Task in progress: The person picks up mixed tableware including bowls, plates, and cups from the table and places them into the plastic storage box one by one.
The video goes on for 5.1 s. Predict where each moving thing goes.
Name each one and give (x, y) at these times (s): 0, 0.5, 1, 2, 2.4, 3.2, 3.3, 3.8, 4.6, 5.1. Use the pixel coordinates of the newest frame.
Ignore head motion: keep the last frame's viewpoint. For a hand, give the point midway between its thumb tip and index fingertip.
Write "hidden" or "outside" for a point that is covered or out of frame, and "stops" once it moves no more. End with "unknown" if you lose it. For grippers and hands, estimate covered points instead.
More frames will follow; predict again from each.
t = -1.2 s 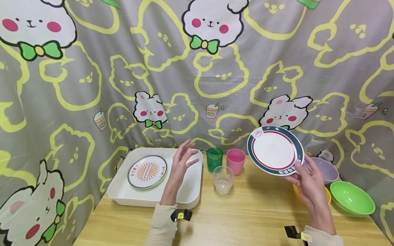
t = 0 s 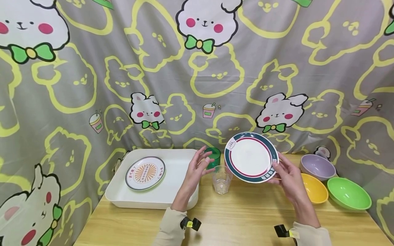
white plate with teal and red rim: (251, 157) (242, 163) (236, 167) (234, 170) (229, 167) (205, 161) (200, 161) (175, 161) (146, 167) (137, 172)
left hand: (207, 153) (213, 155) (215, 159) (214, 162) (210, 159) (186, 156) (182, 157) (156, 160) (125, 168) (117, 171)
right hand: (276, 158) (265, 161) (259, 162) (256, 164) (257, 164) (265, 172) (268, 174) (286, 182) (314, 186) (318, 186)

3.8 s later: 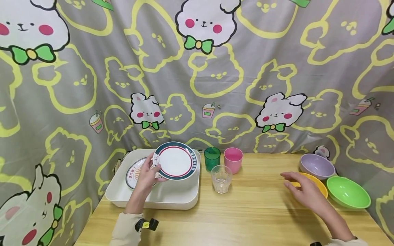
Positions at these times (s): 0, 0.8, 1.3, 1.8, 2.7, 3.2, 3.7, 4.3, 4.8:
white plate with teal and red rim: (175, 161) (146, 167) (137, 171) (137, 173) (140, 174) (142, 174) stops
yellow plastic bowl: (313, 184) (313, 184) (313, 184) (306, 188) (303, 190) (303, 191) (303, 192) (302, 189) (301, 181)
left hand: (156, 159) (126, 168) (117, 171) (117, 173) (124, 176) (125, 176) (125, 176) (126, 172) (135, 163)
right hand: (285, 181) (313, 186) (317, 185) (318, 186) (319, 190) (321, 190) (321, 189) (319, 183) (320, 175)

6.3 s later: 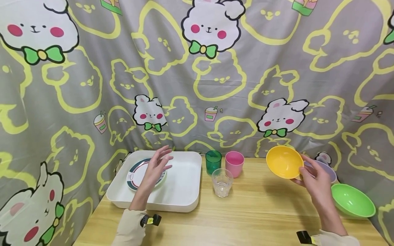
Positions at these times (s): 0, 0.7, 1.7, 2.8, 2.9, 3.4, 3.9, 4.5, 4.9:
yellow plastic bowl: (285, 162) (279, 162) (262, 163) (242, 169) (240, 170) (233, 174) (231, 175) (227, 172) (220, 168)
left hand: (168, 152) (182, 148) (199, 152) (218, 162) (219, 163) (223, 167) (222, 168) (218, 165) (210, 162)
right hand: (303, 162) (295, 161) (278, 162) (257, 167) (255, 168) (248, 170) (245, 171) (247, 171) (257, 172)

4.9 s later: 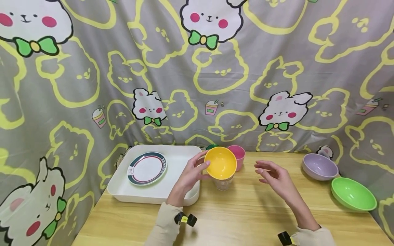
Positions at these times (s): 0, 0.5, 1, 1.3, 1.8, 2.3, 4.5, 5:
yellow plastic bowl: (220, 163) (201, 160) (183, 157) (181, 157) (183, 160) stops
green plastic bowl: (353, 195) (353, 195) (353, 195) (353, 195) (353, 195) (353, 195) hidden (344, 199)
left hand: (210, 157) (191, 155) (173, 154) (172, 154) (175, 158) (174, 162) (172, 162) (170, 159)
right hand: (259, 167) (275, 169) (294, 170) (305, 171) (326, 171) (342, 177) unknown

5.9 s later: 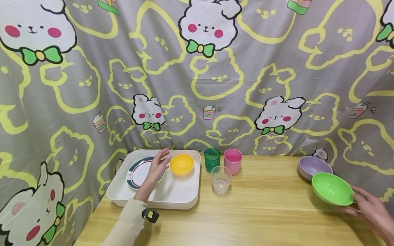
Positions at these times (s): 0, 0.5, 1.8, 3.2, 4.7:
green plastic bowl: (333, 189) (330, 183) (303, 169) (279, 165) (259, 159)
left hand: (169, 153) (171, 151) (189, 151) (205, 153) (224, 153)
right hand: (350, 186) (350, 179) (321, 170) (295, 163) (275, 157)

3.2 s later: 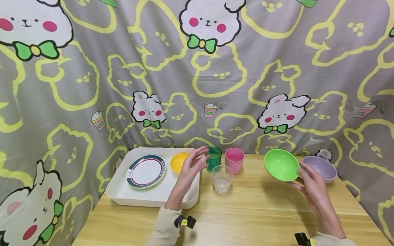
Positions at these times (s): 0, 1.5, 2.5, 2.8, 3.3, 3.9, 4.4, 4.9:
green plastic bowl: (282, 165) (262, 160) (247, 164) (244, 167) (244, 170) (239, 173) (215, 161) (193, 158)
left hand: (206, 153) (225, 153) (234, 158) (233, 159) (233, 163) (228, 165) (204, 157) (183, 156)
right hand: (299, 164) (278, 157) (263, 160) (261, 162) (259, 163) (256, 166) (268, 165) (285, 162)

